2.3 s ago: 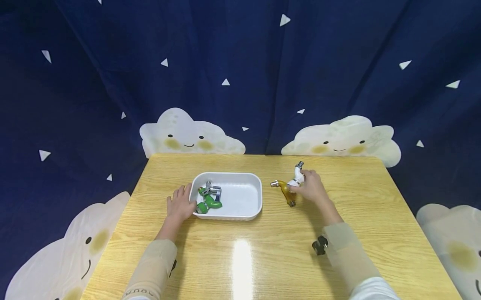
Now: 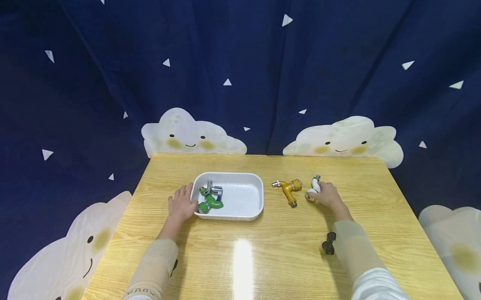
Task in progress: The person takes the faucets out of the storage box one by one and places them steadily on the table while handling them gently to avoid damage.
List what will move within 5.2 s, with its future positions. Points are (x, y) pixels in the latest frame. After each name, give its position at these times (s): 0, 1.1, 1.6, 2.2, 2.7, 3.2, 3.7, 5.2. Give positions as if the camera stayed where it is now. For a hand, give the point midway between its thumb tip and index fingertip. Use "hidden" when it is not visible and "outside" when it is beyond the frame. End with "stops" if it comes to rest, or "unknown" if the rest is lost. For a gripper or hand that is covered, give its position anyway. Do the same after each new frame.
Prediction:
right hand: (315, 188) (315, 186) (304, 172) (274, 169) (251, 175) (236, 183) (227, 190) (215, 198)

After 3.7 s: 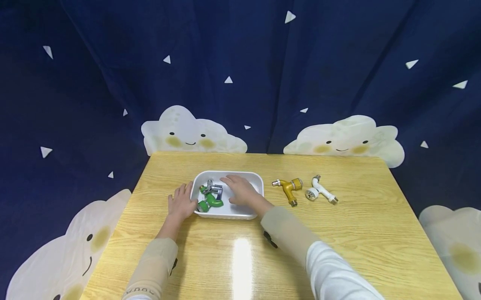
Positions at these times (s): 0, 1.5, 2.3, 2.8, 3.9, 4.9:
chrome faucet: (216, 188) (216, 188) (212, 185) (216, 189) (220, 202) (221, 201)
right hand: (227, 188) (215, 197) (217, 196) (216, 199) (220, 203) (221, 204)

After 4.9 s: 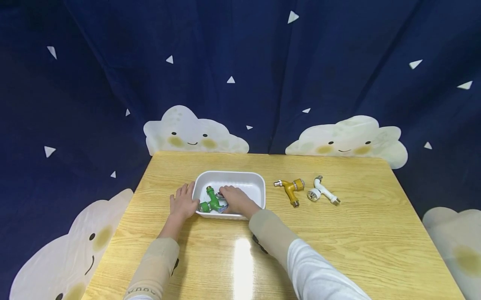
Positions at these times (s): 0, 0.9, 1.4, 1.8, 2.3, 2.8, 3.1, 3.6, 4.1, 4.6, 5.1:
chrome faucet: (223, 201) (230, 201) (233, 198) (238, 194) (252, 189) (267, 189) (275, 192) (281, 199) (287, 209) (287, 213) (288, 216)
right hand: (223, 204) (228, 204) (230, 201) (235, 196) (248, 190) (262, 189) (271, 193) (276, 201) (281, 211) (284, 216) (283, 218)

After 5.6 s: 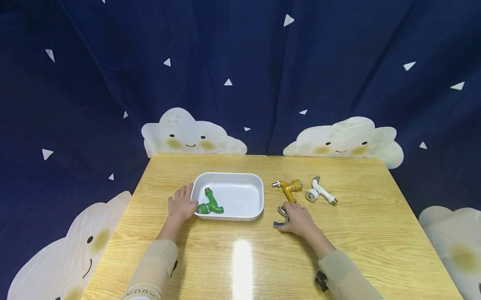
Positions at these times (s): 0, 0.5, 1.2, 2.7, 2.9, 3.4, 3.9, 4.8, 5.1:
right hand: (282, 220) (282, 221) (281, 220) (254, 189) (245, 188) (228, 192) (217, 198) (209, 205) (208, 206)

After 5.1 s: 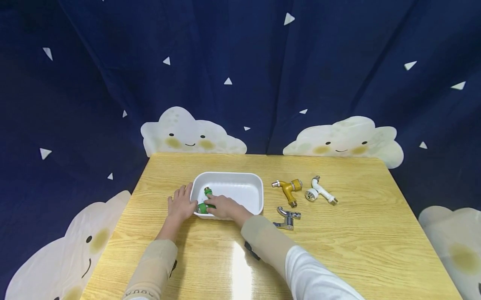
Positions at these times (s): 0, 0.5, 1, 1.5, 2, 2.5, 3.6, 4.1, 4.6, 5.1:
green faucet: (209, 202) (209, 201) (219, 199) (223, 199) (224, 199) (225, 199) (226, 197) (226, 197) (227, 195) (232, 192)
right hand: (207, 205) (209, 206) (216, 208) (221, 207) (222, 202) (225, 199) (226, 201) (227, 201) (228, 198) (233, 195)

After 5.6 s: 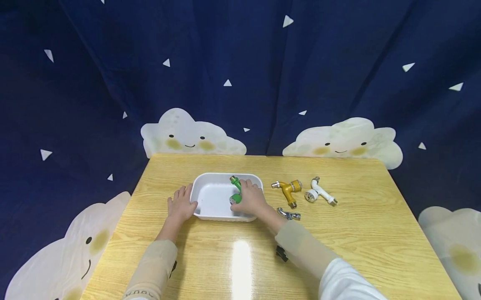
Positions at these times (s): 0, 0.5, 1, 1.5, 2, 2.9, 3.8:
green faucet: (239, 190) (256, 188) (275, 191) (293, 198) (306, 206) (315, 216) (315, 217)
right hand: (238, 194) (255, 191) (273, 193) (293, 200) (305, 208) (314, 219) (314, 219)

